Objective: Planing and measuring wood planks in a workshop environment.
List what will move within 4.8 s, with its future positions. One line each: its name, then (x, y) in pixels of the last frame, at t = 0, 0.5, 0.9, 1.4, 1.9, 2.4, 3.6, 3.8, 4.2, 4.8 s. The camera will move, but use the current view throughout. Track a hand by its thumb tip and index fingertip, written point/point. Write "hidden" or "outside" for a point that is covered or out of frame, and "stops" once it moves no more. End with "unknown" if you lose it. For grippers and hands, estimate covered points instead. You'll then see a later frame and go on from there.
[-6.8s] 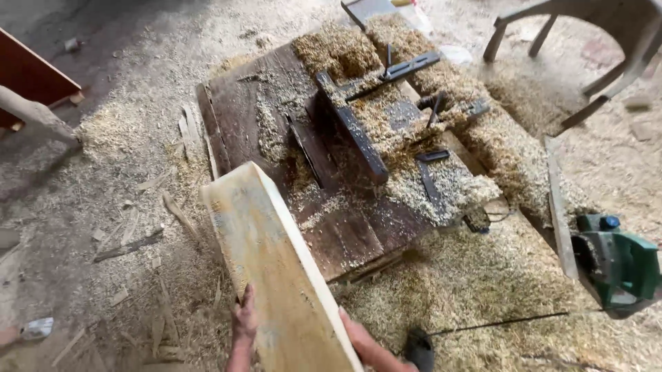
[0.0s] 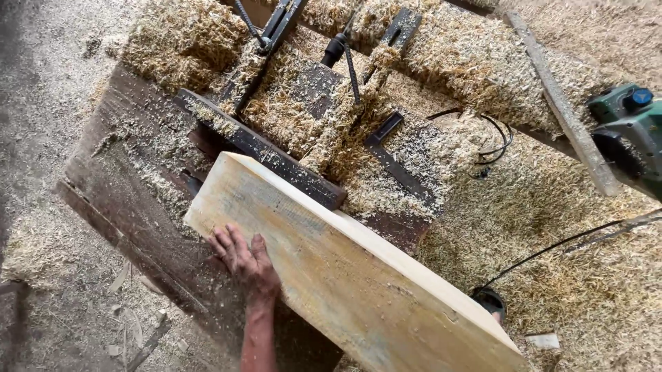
thick pale wooden plank: (346, 277) (344, 284) (320, 315) (338, 315) (348, 301) (329, 282) (270, 237) (261, 230) (241, 214) (211, 195)
left hand: (256, 236)/(227, 226) (256, 243)/(231, 228) (329, 312)/(274, 313) (346, 292)/(278, 297) (348, 296)/(276, 294) (330, 285)/(263, 283) (266, 236)/(210, 239) (256, 229)/(201, 232) (233, 213)/(182, 217) (202, 190)/(153, 195)

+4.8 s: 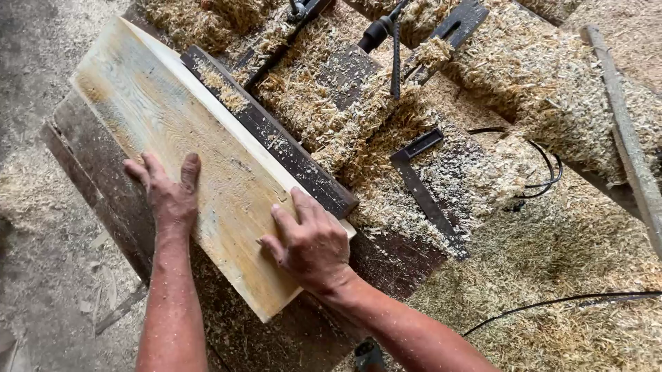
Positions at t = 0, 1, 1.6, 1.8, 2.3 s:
thick pale wooden plank: (205, 165) (177, 202) (170, 180) (158, 164) (153, 147)
left hand: (196, 159)/(140, 153) (236, 249)/(219, 231) (222, 213)/(201, 197) (212, 204)/(191, 182) (200, 173)/(178, 153)
right hand: (261, 236)/(279, 207) (253, 210)/(255, 178) (231, 190)/(231, 159) (219, 176)/(219, 146) (201, 155)/(201, 129)

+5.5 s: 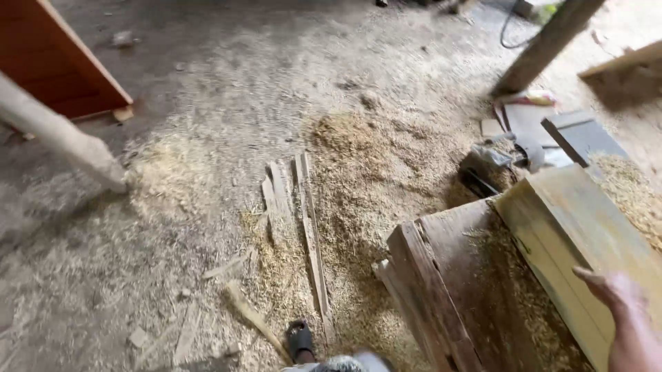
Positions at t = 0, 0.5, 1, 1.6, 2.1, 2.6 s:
thick pale wooden plank: (595, 253) (590, 245) (601, 236) (599, 234) (621, 243) (634, 252)
right hand: (569, 268)/(600, 279) (550, 202)/(587, 223) (550, 200)/(585, 224) (531, 207)/(500, 230) (539, 196)/(522, 216) (537, 208)/(530, 210)

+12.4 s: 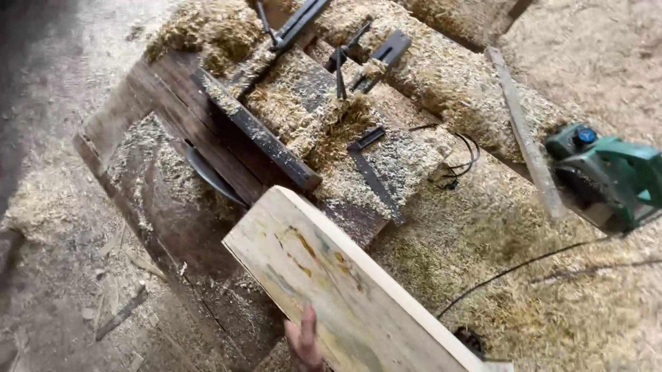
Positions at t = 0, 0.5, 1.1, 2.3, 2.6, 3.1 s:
thick pale wooden plank: (357, 305) (337, 282) (320, 278) (300, 281) (293, 273) (296, 249)
left hand: (302, 317)/(305, 311) (286, 287)/(281, 274) (269, 275)/(264, 262) (317, 303)/(263, 293) (309, 275)/(253, 267) (314, 270)/(251, 258)

